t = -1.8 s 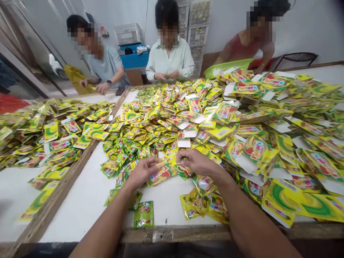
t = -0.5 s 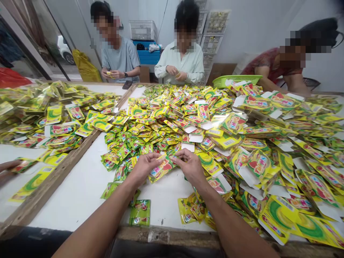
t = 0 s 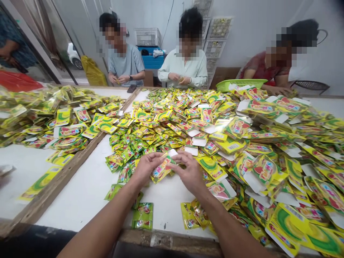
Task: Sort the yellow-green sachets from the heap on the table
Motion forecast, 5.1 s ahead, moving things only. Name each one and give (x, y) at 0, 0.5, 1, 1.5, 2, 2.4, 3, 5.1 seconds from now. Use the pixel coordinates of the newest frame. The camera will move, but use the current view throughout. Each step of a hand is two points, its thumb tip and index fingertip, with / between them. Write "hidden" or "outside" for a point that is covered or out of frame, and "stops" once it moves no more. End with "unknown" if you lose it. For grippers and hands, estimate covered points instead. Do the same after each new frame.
yellow-green printed carton: (163, 168) (75, 123) hidden hidden hidden hidden hidden hidden
yellow-green printed carton: hidden hidden (161, 160) (151, 162) (155, 177) (157, 181) (153, 177) (78, 132)
small green sachet: hidden hidden hidden hidden (180, 157) (173, 165) hidden hidden
left hand: (166, 159)/(166, 158) (88, 122)/(73, 116) (160, 163)/(158, 160) (152, 160)/(147, 159) (157, 174)/(155, 166) (165, 170)/(159, 171) (159, 167)/(154, 165) (102, 135)/(89, 126)
right hand: (169, 164)/(170, 160) (190, 155)/(185, 151) (172, 154)/(169, 155) (183, 165)/(177, 164) (182, 157)/(184, 152) (173, 167)/(176, 163) (181, 164)/(174, 157) (181, 157)/(176, 152)

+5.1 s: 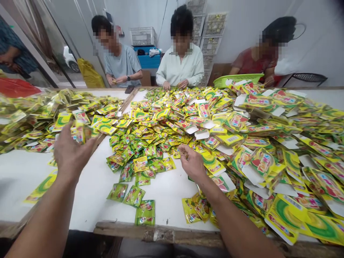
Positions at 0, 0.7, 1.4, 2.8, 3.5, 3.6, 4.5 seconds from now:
yellow-green printed carton: hidden (149, 156) (166, 163) (179, 159) (188, 152) (179, 157) (167, 173)
small yellow-green sachet: hidden hidden hidden hidden (222, 136) (211, 141) (180, 159)
left hand: (103, 135)/(90, 127) (153, 154)/(152, 158) (173, 168)/(170, 165) (178, 156)/(173, 156) (191, 152)/(189, 151) (181, 155)/(179, 155) (169, 163)/(170, 164)
right hand: (181, 155)/(176, 149) (173, 156)/(170, 153) (168, 169)/(170, 158) unknown

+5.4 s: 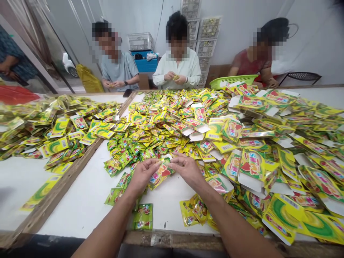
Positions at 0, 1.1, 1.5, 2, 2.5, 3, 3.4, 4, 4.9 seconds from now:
yellow-green printed carton: (219, 186) (201, 184) (167, 188) (163, 180) (161, 182) (160, 182) (158, 180) (157, 178) (161, 183)
small yellow sachet: hidden hidden hidden (181, 167) (174, 169) (175, 171) hidden hidden hidden
small green sachet: hidden hidden hidden hidden hidden hidden (181, 156) (168, 167) hidden
left hand: (161, 164)/(162, 163) (113, 145)/(109, 144) (171, 194)/(170, 188) (165, 178)/(162, 178) (165, 177)/(166, 172) (164, 177)/(165, 169) (162, 173)/(162, 168) (163, 170)/(164, 165) (166, 178)/(167, 173)
right hand: (167, 164)/(168, 167) (209, 191)/(198, 174) (198, 205)/(188, 184) (181, 168)/(180, 164) (172, 172)/(171, 164) (185, 177)/(181, 170) (188, 155)/(185, 159) (169, 168)/(174, 167) (172, 172)/(171, 170)

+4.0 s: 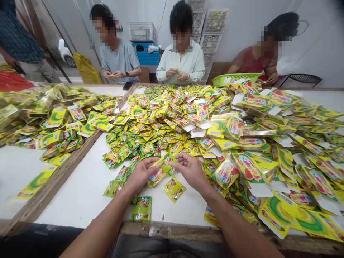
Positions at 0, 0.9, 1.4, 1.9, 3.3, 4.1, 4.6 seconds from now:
yellow-green printed carton: (157, 173) (160, 177) (160, 176) (63, 141) hidden hidden hidden
yellow-green printed carton: hidden hidden hidden hidden hidden (166, 167) (159, 174)
small yellow sachet: (174, 188) (174, 188) (174, 188) (173, 188) (186, 156) hidden hidden
small yellow sachet: hidden hidden hidden hidden hidden (188, 159) (178, 159)
left hand: (163, 165)/(164, 160) (167, 173)/(167, 168) (165, 169)/(166, 164) (92, 140)/(77, 133) (180, 137)/(180, 134) (166, 171)/(163, 164) (167, 168)/(160, 165)
right hand: (170, 163)/(174, 162) (172, 167)/(171, 165) (169, 168)/(165, 157) (171, 191)/(171, 177) (185, 154)/(190, 157) (189, 157)/(196, 160) (180, 156)/(188, 157)

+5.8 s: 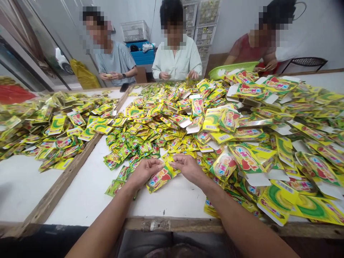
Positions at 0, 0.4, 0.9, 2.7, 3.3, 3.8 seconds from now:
yellow-green printed carton: (159, 178) (160, 176) (160, 169) (20, 148) outside outside
small yellow sachet: hidden hidden hidden (169, 157) (174, 158) (171, 168)
left hand: (166, 167)/(165, 168) (165, 166)/(164, 166) (166, 168)/(166, 161) (95, 135)/(89, 135) (159, 159)/(162, 158) (167, 164)/(166, 163)
right hand: (169, 161)/(179, 168) (169, 164)/(175, 170) (164, 165)/(168, 170) (167, 160)/(164, 154) (171, 155)/(170, 152) (169, 161)/(168, 162)

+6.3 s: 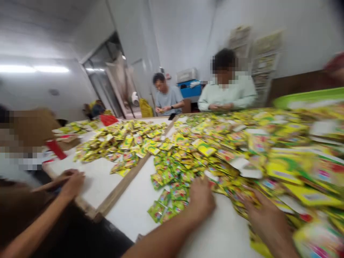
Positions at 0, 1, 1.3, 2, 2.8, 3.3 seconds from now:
small yellow sachet: hidden (242, 196) (238, 197) (231, 196) (223, 195) hidden
left hand: (213, 198)/(206, 178) (206, 206)/(204, 193) (213, 225)/(202, 208) (215, 208)/(213, 207) (215, 203)/(215, 196) (214, 208)/(212, 203)
right hand: (238, 193)/(238, 190) (239, 190)/(243, 193) (235, 190)/(238, 194) (229, 192)/(234, 194) (223, 196)/(221, 198) (209, 203)/(206, 200)

